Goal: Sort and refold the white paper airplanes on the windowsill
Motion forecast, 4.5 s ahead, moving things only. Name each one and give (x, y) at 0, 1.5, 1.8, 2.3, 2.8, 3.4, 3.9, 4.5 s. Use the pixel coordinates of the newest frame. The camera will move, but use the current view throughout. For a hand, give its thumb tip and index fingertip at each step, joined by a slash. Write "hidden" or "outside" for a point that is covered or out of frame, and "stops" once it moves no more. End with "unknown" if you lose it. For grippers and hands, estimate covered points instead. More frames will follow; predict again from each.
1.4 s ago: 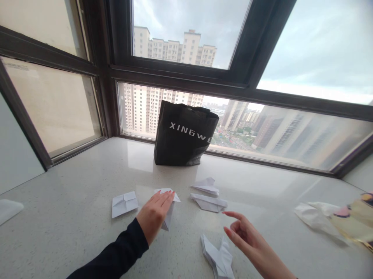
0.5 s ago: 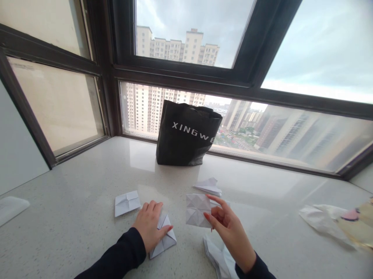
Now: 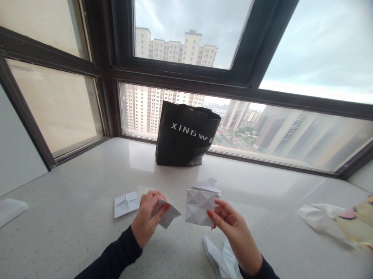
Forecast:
folded white paper square: (200, 208) (210, 211) (185, 227) (185, 227) (189, 236) (187, 236) (222, 209) (216, 227)
folded white paper square: (167, 213) (180, 217) (174, 218) hidden hidden hidden hidden hidden
folded white paper square: (126, 204) (126, 204) (126, 204) (126, 204) (126, 204) (126, 204) (126, 204) (166, 195)
left hand: (167, 207)/(169, 209) (173, 223)/(174, 204) (174, 228)/(171, 199) (176, 226)/(173, 200) (176, 232)/(177, 206) (179, 231)/(180, 208) (145, 212)/(155, 199) (148, 212)/(162, 197)
right hand: (211, 212)/(210, 203) (217, 217)/(214, 219) (201, 234)/(190, 235) (202, 231)/(188, 226) (194, 229)/(193, 215) (194, 230)/(198, 237) (229, 208)/(229, 214) (223, 222)/(226, 232)

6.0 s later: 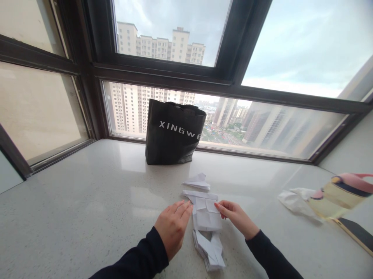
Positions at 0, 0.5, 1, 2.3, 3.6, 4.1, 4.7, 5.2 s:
left hand: (186, 225)/(194, 208) (206, 248)/(205, 226) (205, 241)/(205, 227) (168, 232)/(174, 216) stops
right hand: (215, 202)/(219, 213) (210, 208)/(214, 217) (211, 203)/(219, 213) (158, 252)/(155, 241) (165, 252)/(155, 243) (154, 252)/(153, 242) (154, 253)/(152, 241) (158, 253)/(155, 243)

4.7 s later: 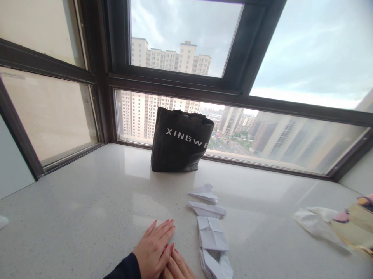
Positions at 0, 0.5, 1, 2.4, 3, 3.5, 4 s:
right hand: (157, 271)/(155, 257) (161, 271)/(157, 259) (162, 270)/(159, 258) (161, 269)/(158, 259) (165, 270)/(158, 259) (168, 272)/(159, 260) (163, 269)/(158, 259)

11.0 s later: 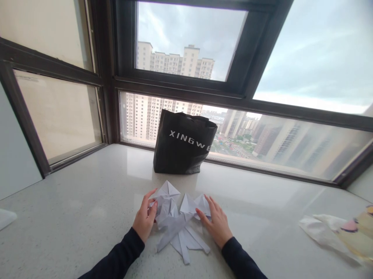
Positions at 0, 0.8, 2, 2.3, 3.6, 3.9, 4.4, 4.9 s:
pile of folded white paper airplanes: (181, 221) (187, 215) (180, 233) (178, 235) (178, 228) (184, 224) (176, 228) (179, 228)
left hand: (157, 203)/(156, 191) (154, 220)/(158, 192) (158, 212)/(162, 193) (168, 220)/(172, 205) (167, 228)/(173, 209) (163, 217)/(172, 204) (161, 218)/(168, 202) (160, 216)/(170, 205)
right hand: (199, 209)/(203, 197) (202, 211)/(205, 195) (206, 213)/(198, 210) (182, 238)/(186, 205) (183, 233)/(180, 215) (198, 219)/(189, 212) (177, 254)/(180, 209) (195, 223)/(184, 216)

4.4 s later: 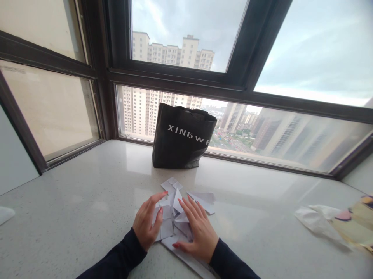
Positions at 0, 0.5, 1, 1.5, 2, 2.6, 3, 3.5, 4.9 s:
pile of folded white paper airplanes: (175, 221) (178, 221) (177, 220) (182, 216) (174, 213) (178, 210) (180, 208) (181, 217) (178, 217)
left hand: (160, 212)/(167, 196) (159, 209)/(169, 199) (166, 222)/(173, 205) (165, 213)/(173, 205) (157, 209)/(163, 194) (167, 216)/(172, 198) (155, 204)/(163, 195) (162, 209)/(168, 198) (177, 193)/(176, 182)
right hand: (176, 245)/(179, 203) (194, 216)/(183, 209) (180, 230)/(182, 201) (195, 209)/(189, 210) (183, 227)/(185, 199) (190, 218)/(183, 201) (194, 216)/(192, 197) (214, 197)/(207, 189) (198, 244)/(188, 219)

